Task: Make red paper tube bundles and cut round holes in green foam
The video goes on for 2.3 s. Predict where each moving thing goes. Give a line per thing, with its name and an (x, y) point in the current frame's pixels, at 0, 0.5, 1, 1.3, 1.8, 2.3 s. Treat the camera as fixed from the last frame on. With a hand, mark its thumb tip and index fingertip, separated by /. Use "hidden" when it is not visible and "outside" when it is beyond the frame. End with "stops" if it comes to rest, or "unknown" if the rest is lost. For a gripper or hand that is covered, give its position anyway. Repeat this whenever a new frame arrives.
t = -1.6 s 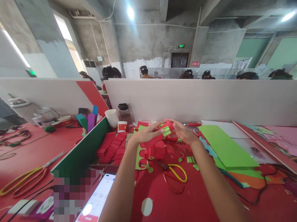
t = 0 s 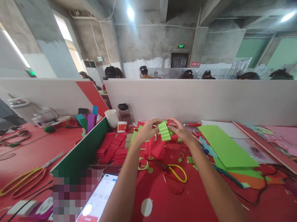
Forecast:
red paper tube: (158, 146) (165, 146) (167, 146) (164, 144) (166, 144) (169, 141)
pleated green strip: (164, 131) (172, 132) (170, 130) (170, 129) (177, 128) (178, 126)
left hand: (162, 128)/(168, 123) (166, 133)/(170, 122) (168, 133)/(171, 122) (162, 130)/(169, 120) (166, 130)/(169, 120) (167, 129)/(170, 123)
right hand: (167, 126)/(166, 121) (169, 125)/(167, 122) (169, 121)/(168, 123) (171, 120)/(168, 122) (169, 126)/(166, 120) (170, 126)/(170, 125)

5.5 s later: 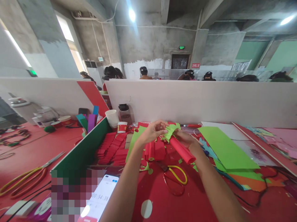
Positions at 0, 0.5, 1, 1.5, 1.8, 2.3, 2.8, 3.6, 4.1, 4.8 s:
red paper tube: (182, 150) (180, 153) (176, 155) stops
pleated green strip: (171, 131) (171, 133) (167, 138) (165, 136) (164, 134) (161, 129) (161, 129) (167, 133) (169, 134) (169, 136)
scissors with yellow and red handles: (172, 173) (172, 173) (172, 173) (172, 173) (171, 175) (182, 167) (196, 148) (191, 138) stops
left hand: (169, 132)/(168, 128) (171, 134)/(169, 135) (169, 134)/(168, 134) (168, 133)/(168, 131) (166, 130)/(166, 129) (162, 124)/(162, 123) (161, 124)/(162, 123) (168, 131)/(169, 127) (170, 132)/(171, 127) (171, 133)/(172, 128)
right hand: (171, 132)/(170, 131) (170, 139)/(173, 138) (186, 134)/(184, 134) (175, 164)/(175, 158) (170, 181)/(167, 168) (187, 173)/(180, 165) (194, 157)/(186, 144) (187, 143)/(183, 139) (185, 142)/(180, 137) (184, 143)/(182, 140)

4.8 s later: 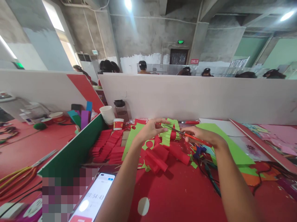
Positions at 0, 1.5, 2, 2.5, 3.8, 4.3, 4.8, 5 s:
pleated green strip: (167, 133) (166, 133) (165, 134) (165, 135) (161, 131) (162, 132) (166, 138) (165, 138)
scissors with yellow and red handles: (188, 136) (189, 138) (187, 138) (186, 138) hidden (213, 144) (218, 149) (218, 149)
left hand: (169, 130)/(170, 125) (168, 130)/(169, 125) (168, 132)/(170, 126) (168, 132)/(170, 126) (164, 128)/(164, 123) (163, 127)/(164, 123) (169, 133)/(170, 131) (169, 134)/(170, 131)

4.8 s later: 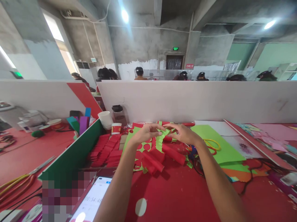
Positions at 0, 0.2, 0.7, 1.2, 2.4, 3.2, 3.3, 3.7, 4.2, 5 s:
red paper tube: (174, 154) (174, 154) (174, 154) (173, 154) (173, 139) (170, 130) (171, 130) (171, 131) (168, 126) (166, 117)
pleated green strip: (161, 139) (160, 139) (156, 138) (156, 134) (157, 137) (158, 139) (158, 141) (159, 143) (159, 138) (160, 132)
pleated green offcut: hidden (168, 138) (179, 148) hidden (179, 153) stops
left hand: (163, 134)/(165, 132) (163, 135)/(165, 132) (158, 132)/(160, 128) (157, 131)/(159, 127) (160, 129)/(161, 126) (161, 133)/(164, 124) (162, 135)/(165, 125) (163, 140)/(169, 134) (163, 129)/(160, 133) (158, 120)/(158, 121)
right hand: (169, 135)/(163, 127) (170, 132)/(165, 130) (178, 141)/(176, 138) (169, 154)/(167, 148) (171, 139)/(167, 129) (170, 139)/(165, 126) (170, 139)/(166, 126) (171, 134)/(165, 128) (167, 132)/(166, 120) (175, 119)/(178, 112)

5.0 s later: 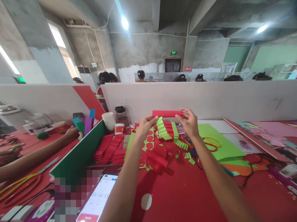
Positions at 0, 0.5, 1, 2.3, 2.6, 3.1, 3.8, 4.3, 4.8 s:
red paper tube: (168, 113) (169, 115) (170, 117) (167, 119) (166, 123) (175, 130) (175, 133) (174, 123) (173, 129)
pleated green strip: (162, 129) (163, 129) (168, 132) (158, 130) (159, 129) (162, 129) (161, 130) (168, 117) (165, 121)
left hand: (160, 117)/(161, 119) (164, 118)/(163, 119) (166, 120)/(164, 120) (158, 121)/(154, 124) (160, 121)/(158, 126) (163, 122)/(164, 117) (166, 124)/(166, 119) (166, 119)/(164, 122) (166, 125)/(166, 118)
right hand: (176, 116)/(179, 110) (175, 118)/(177, 112) (173, 118)/(176, 114) (177, 120)/(176, 114) (174, 125)/(175, 117) (168, 128)/(167, 121) (168, 124)/(165, 122) (172, 117)/(171, 114) (168, 126)/(167, 121)

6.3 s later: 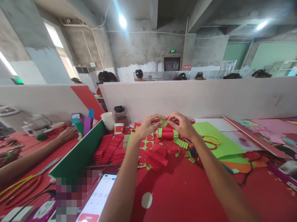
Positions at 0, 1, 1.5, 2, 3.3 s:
left hand: (164, 123)/(167, 121) (163, 120)/(163, 116) (163, 120)/(164, 117) stops

